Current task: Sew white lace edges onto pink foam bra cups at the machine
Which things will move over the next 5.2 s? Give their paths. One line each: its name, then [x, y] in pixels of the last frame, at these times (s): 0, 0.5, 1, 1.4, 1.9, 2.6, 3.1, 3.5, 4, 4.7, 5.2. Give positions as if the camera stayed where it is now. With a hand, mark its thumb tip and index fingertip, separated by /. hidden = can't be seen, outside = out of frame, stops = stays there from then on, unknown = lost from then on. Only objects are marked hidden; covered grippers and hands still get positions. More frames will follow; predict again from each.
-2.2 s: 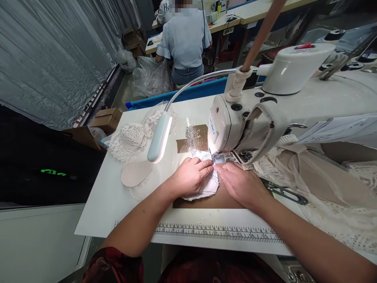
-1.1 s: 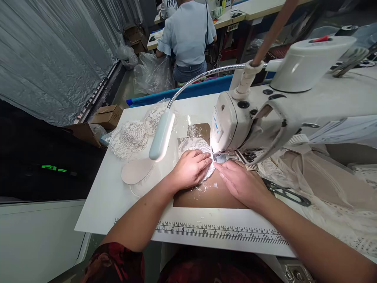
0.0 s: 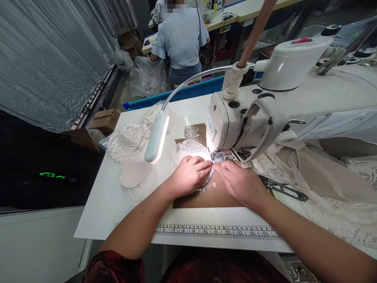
pink foam bra cup with white lace: [194, 162] [194, 164] [195, 161] [195, 161] [195, 161] [195, 158] [196, 158] [195, 156] [192, 151] [182, 148] [177, 146]
pink foam bra cup with white lace: [136, 175] [136, 175] [136, 175] [136, 175] [136, 175] [136, 175] [136, 175] [136, 175] [136, 175] [136, 175] [145, 189]
left hand: [209, 175]/[214, 169] [211, 179]/[214, 172] [210, 181]/[211, 178] [209, 177]/[206, 177] [211, 180]/[213, 177] [210, 173]/[213, 165] [210, 182]/[213, 175] [209, 176]/[213, 170] [208, 172]/[209, 161] [191, 159]/[186, 145] [139, 187]/[137, 186]
right hand: [226, 172]/[215, 168] [228, 173]/[215, 167] [228, 176]/[215, 173] [226, 179]/[214, 178] [226, 178]/[215, 176] [225, 174]/[214, 167] [226, 170]/[217, 161] [225, 173]/[213, 167] stops

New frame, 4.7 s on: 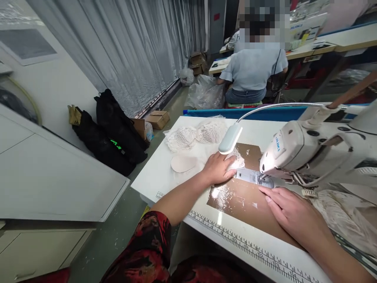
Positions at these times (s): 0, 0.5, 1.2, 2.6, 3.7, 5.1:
pink foam bra cup with white lace: [229, 160] [230, 151] stops
pink foam bra cup with white lace: [184, 164] [189, 177] [256, 205] [238, 194] [237, 191] [241, 184]
left hand: [237, 171]/[236, 158] [188, 172]/[184, 172] [262, 199]/[261, 195] [259, 206]/[262, 193] [257, 193]/[265, 190] [255, 189]/[264, 184]
right hand: [269, 197]/[259, 187] [272, 198]/[260, 189] [270, 202]/[265, 205] [281, 197]/[266, 189] [276, 201]/[260, 193] [276, 199]/[261, 192]

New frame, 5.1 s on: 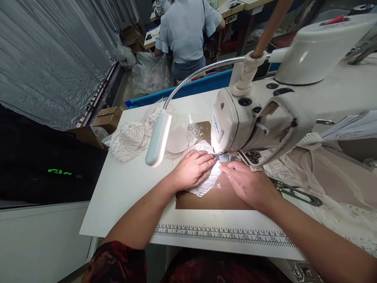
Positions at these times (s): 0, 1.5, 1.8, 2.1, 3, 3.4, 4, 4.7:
pink foam bra cup with white lace: [201, 169] [198, 164] [198, 164] [198, 162] [198, 159] [200, 157] [200, 161] [198, 160]
left hand: [213, 172]/[219, 162] [214, 178]/[219, 166] [217, 180]/[220, 165] [216, 182]/[216, 172] [213, 180]/[218, 178] [212, 181]/[220, 179] [216, 182]/[228, 182] [213, 184]/[216, 180]
right hand: [231, 173]/[220, 170] [232, 172]/[220, 165] [234, 175]/[220, 169] [230, 185]/[218, 182] [228, 188]/[217, 185] [224, 190]/[218, 184] [225, 193]/[222, 188] [225, 193]/[216, 186]

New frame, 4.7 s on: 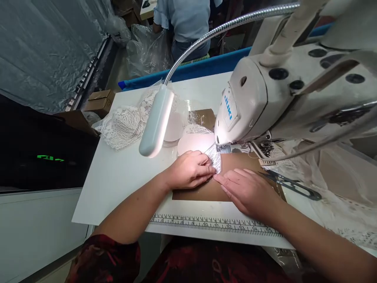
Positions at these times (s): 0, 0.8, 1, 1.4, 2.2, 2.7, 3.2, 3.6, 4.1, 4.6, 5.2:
pink foam bra cup with white lace: [198, 150] [198, 150] [198, 150] [198, 149] [197, 147] [195, 142] [194, 141] [204, 165] [200, 163] [198, 161] [192, 153]
left hand: [212, 176]/[216, 171] [213, 176]/[218, 168] [214, 176]/[218, 169] [214, 175]/[220, 167] [211, 164]/[217, 155] [210, 161]/[218, 153] [211, 160]/[214, 146] [213, 175]/[211, 163] [219, 178]/[220, 161] [218, 173]/[220, 160] [207, 162]/[215, 152]
right hand: [225, 185]/[215, 178] [227, 182]/[217, 178] [231, 180]/[220, 176] [232, 178]/[220, 174] [232, 174]/[221, 170] [236, 165]/[220, 156] [236, 166]/[221, 157] [238, 167]/[228, 161] [232, 182]/[227, 179] [231, 179]/[225, 176] [227, 174]/[219, 166]

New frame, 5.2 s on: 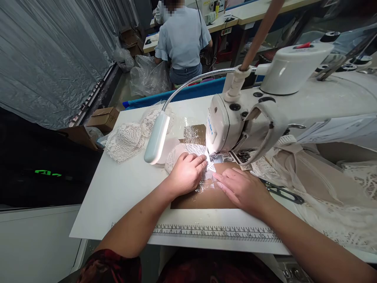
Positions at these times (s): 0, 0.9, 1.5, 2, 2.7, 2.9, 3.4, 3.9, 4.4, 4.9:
pink foam bra cup with white lace: [188, 164] [187, 156] [204, 199] [197, 201] [196, 213] [196, 210] [197, 209] [199, 215] [199, 218] [203, 215]
dark metal thread snips: [281, 192] [281, 192] [269, 186] [277, 197] [222, 187] [228, 187] [232, 183] [219, 189] [217, 191] [222, 188]
left hand: [202, 171]/[209, 162] [202, 164]/[200, 153] [208, 211]/[216, 197] [200, 184]/[194, 181] [203, 192]/[208, 187] [203, 190]/[205, 188] [203, 186]/[204, 187] [209, 195]/[207, 197] [211, 199]/[203, 201] [196, 197]/[200, 187]
right hand: [220, 182]/[213, 175] [220, 179]/[212, 170] [275, 190]/[258, 180] [285, 204]/[261, 187] [218, 192]/[209, 179] [221, 192]/[213, 181] [223, 187]/[216, 179] [213, 192]/[206, 186] [211, 193]/[206, 192] [211, 192]/[206, 188]

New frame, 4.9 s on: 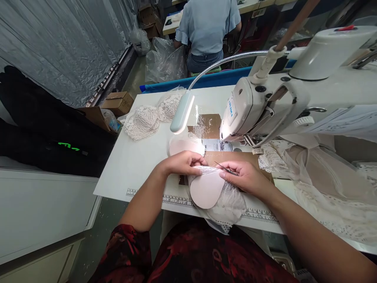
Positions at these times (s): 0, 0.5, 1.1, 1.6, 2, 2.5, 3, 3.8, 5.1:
pink foam bra cup with white lace: [185, 147] [185, 147] [185, 147] [185, 147] [185, 147] [185, 147] [185, 147] [185, 147] [189, 160]
pink foam bra cup with white lace: [209, 190] [208, 186] [207, 188] [207, 189] [208, 190] [209, 190] [210, 191] [215, 188] [225, 181]
dark metal thread snips: [230, 171] [231, 169] [228, 170] [229, 171] [228, 167] [229, 170] [225, 171] [234, 174] [228, 186]
left hand: [205, 174]/[209, 168] [217, 174]/[216, 167] [218, 173]/[217, 173] [219, 175]/[215, 175] [223, 176]/[211, 178] [215, 174]/[213, 173] [218, 174]/[214, 176] [202, 180]/[201, 179] [197, 150]/[196, 147]
right hand: [220, 172]/[214, 170] [221, 170]/[219, 172] [221, 172]/[215, 169] [221, 173]/[216, 170] [218, 169]/[215, 168] [221, 171]/[216, 166] [218, 172]/[214, 172] [220, 175]/[217, 175] [236, 187]/[229, 190]

